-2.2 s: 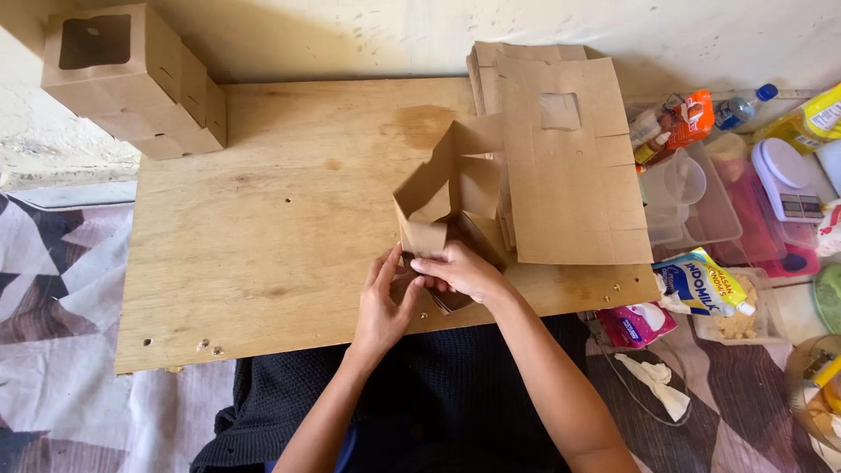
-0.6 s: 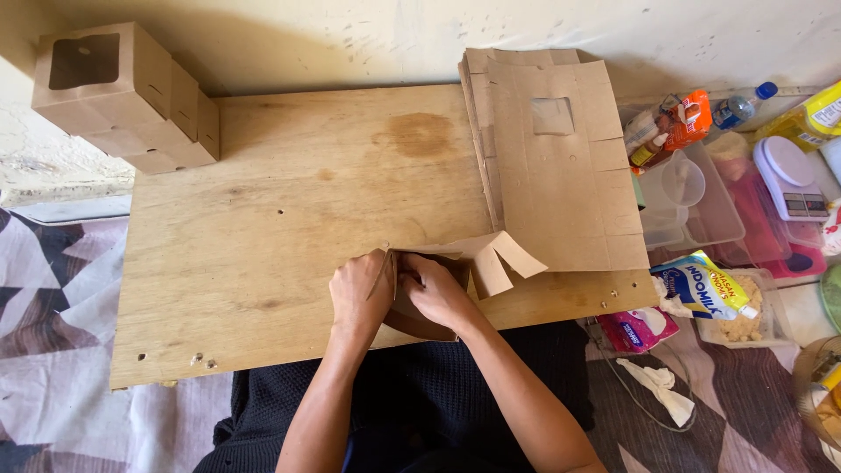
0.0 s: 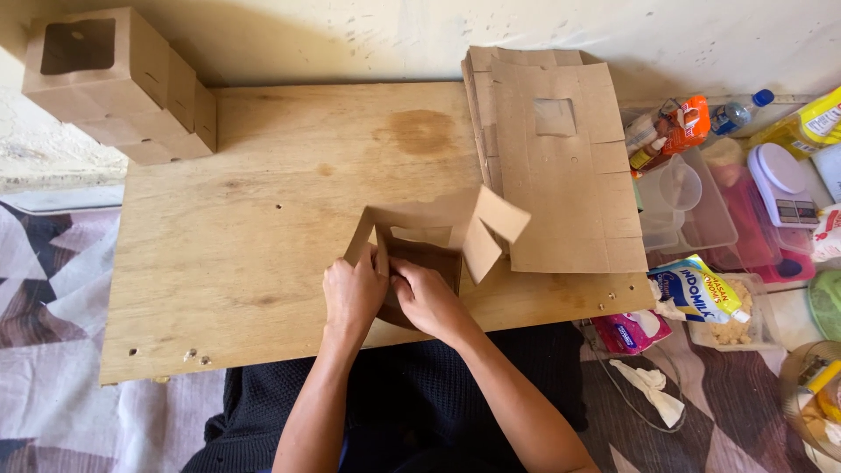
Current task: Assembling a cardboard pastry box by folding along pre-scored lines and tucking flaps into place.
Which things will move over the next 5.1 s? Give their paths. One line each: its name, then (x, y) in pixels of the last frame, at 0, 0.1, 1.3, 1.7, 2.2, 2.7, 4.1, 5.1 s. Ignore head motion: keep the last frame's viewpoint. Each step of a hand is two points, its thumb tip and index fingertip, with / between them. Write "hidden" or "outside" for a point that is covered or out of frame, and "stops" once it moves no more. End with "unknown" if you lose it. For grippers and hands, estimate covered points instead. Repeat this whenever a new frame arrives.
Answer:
partly folded brown cardboard pastry box: (427, 256) (430, 258) (448, 235) (447, 236) (448, 240) (448, 239) (439, 244) (444, 259)
left hand: (375, 257)/(375, 268) (391, 246)/(390, 260) (385, 263)/(392, 241) (386, 259)/(389, 241) (385, 257)/(390, 244) (386, 257)/(390, 245) (384, 269)/(378, 230) (397, 246)/(399, 245)
right hand: (397, 284)/(385, 269) (395, 284)/(385, 270) (391, 266)/(399, 271) (386, 269)/(392, 272) (391, 265)/(399, 281) (393, 266)/(400, 279) (524, 253)/(525, 250) (433, 258)/(442, 249)

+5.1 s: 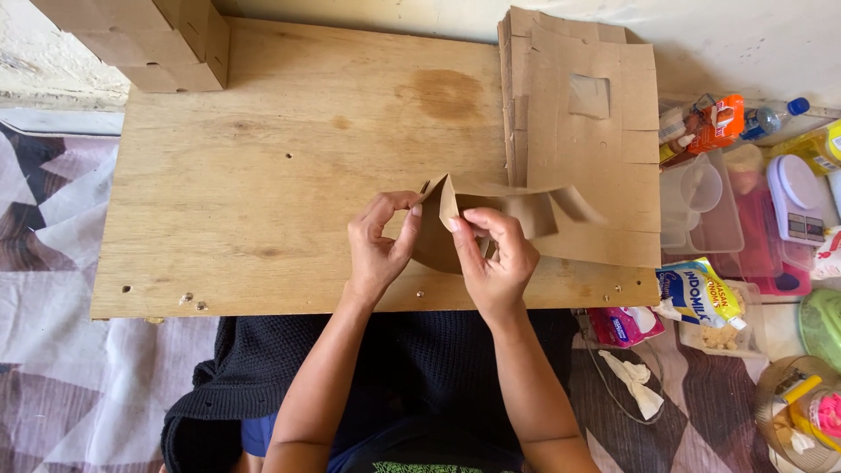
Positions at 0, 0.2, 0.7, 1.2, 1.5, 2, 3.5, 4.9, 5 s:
partly folded brown cardboard pastry box: (467, 223) (474, 220) (481, 214) (483, 207) (486, 202) (485, 201) (454, 176) (457, 183) (459, 183)
left hand: (417, 205)/(420, 204) (419, 209)/(423, 208) (435, 217)/(440, 216) (440, 229)/(444, 227) (453, 236)/(454, 233) (452, 235)/(455, 234) (455, 232)/(450, 237) (456, 238)/(451, 243) (454, 236)/(447, 243)
right hand: (457, 221)/(468, 212) (447, 232)/(459, 223) (449, 238)/(452, 238) (458, 237)/(459, 240) (464, 234)/(468, 239) (465, 234)/(462, 232) (474, 236)/(474, 223) (460, 242)/(464, 236) (460, 243)/(463, 237)

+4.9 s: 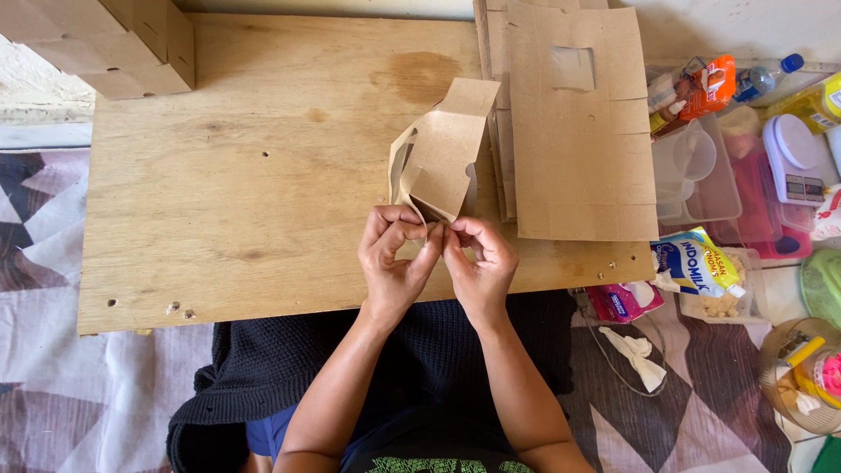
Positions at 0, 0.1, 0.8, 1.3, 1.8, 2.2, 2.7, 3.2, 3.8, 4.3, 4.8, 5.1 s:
partly folded brown cardboard pastry box: (436, 168) (438, 169) (440, 167) (438, 160) (435, 161) (433, 163) (432, 162) (438, 163) (461, 183) (453, 175) (445, 170) (444, 170)
right hand: (444, 230)/(447, 224) (444, 231)/(446, 225) (458, 218)/(454, 221) (472, 214)/(467, 219) (471, 214)/(468, 220) (468, 218)/(462, 224) (468, 219)/(466, 223) (455, 219)/(462, 221) (442, 236)/(454, 233) (445, 228)/(448, 228) (451, 225)/(451, 228) (452, 226)/(449, 230)

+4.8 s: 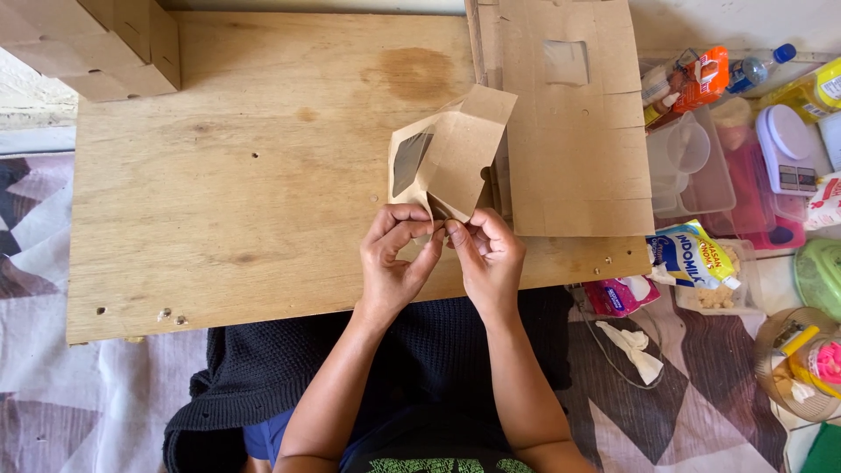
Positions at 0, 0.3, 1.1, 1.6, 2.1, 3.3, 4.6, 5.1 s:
partly folded brown cardboard pastry box: (442, 166) (441, 165) (447, 166) (439, 157) (464, 180) (456, 184) (437, 127) (432, 139)
left hand: (440, 229)/(440, 228) (442, 228)/(440, 229) (441, 216)/(440, 223) (445, 215)/(445, 222) (440, 224)/(440, 228) (418, 200)/(415, 206) (378, 136)/(378, 147) (369, 130)/(367, 123)
right hand: (448, 221)/(449, 224) (450, 222)/(447, 226) (453, 224)/(450, 226) (462, 216)/(454, 212) (449, 229)/(453, 232) (433, 201)/(432, 206) (376, 134)/(389, 143) (382, 141)/(389, 162)

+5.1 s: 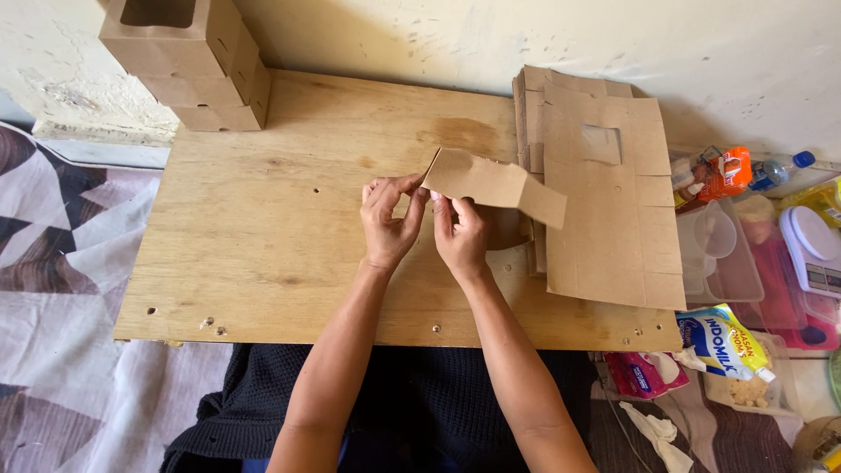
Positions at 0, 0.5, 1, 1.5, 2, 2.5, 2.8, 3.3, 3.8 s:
partly folded brown cardboard pastry box: (476, 197) (476, 205) (456, 209) (464, 220) (476, 212) (467, 243) (453, 243) (447, 245) (428, 247)
left hand: (422, 184)/(422, 177) (425, 196)/(422, 198) (394, 183)/(392, 188) (406, 203)/(418, 175) (424, 214)/(427, 191) (423, 228)/(425, 205) (404, 215)/(417, 195) (468, 290)/(456, 261) (452, 264)/(447, 271)
right hand: (432, 194)/(435, 213) (438, 194)/(445, 187) (443, 220)/(444, 212) (462, 245)/(462, 230) (492, 211)/(491, 203) (541, 225)/(526, 226) (506, 257)/(526, 200) (515, 236)/(510, 229) (499, 257)/(499, 247)

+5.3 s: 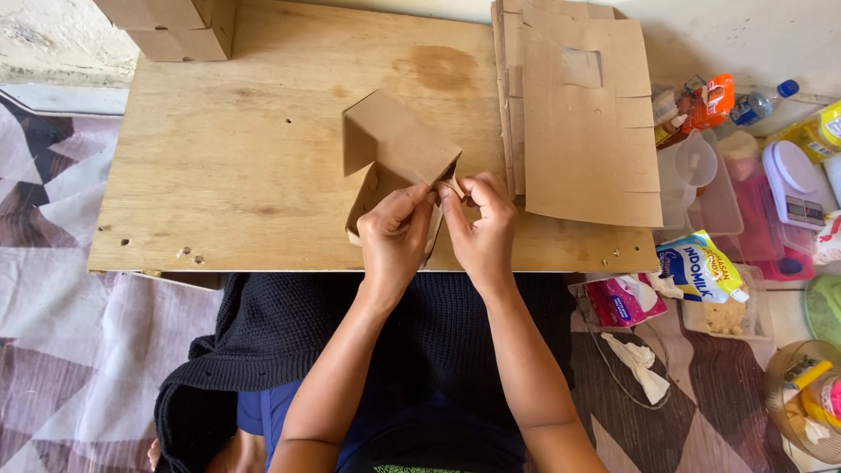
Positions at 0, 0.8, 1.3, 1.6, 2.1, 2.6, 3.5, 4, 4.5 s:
partly folded brown cardboard pastry box: (398, 177) (398, 177) (399, 165) (408, 163) (402, 178) (403, 174) (409, 207) (417, 217) (416, 200)
left hand: (431, 195)/(436, 188) (426, 201)/(438, 207) (427, 199)/(423, 192) (429, 195)/(428, 185) (440, 197)/(442, 180) (441, 198)/(446, 179) (447, 200)/(444, 212) (461, 197)/(455, 221) (445, 197)/(441, 203)
right hand: (440, 185)/(442, 189) (439, 196)/(445, 207) (439, 202)/(442, 197) (444, 199)/(442, 200) (452, 190)/(456, 201) (449, 194)/(460, 206) (462, 196)/(477, 176) (467, 190)/(468, 193) (469, 196)/(471, 203)

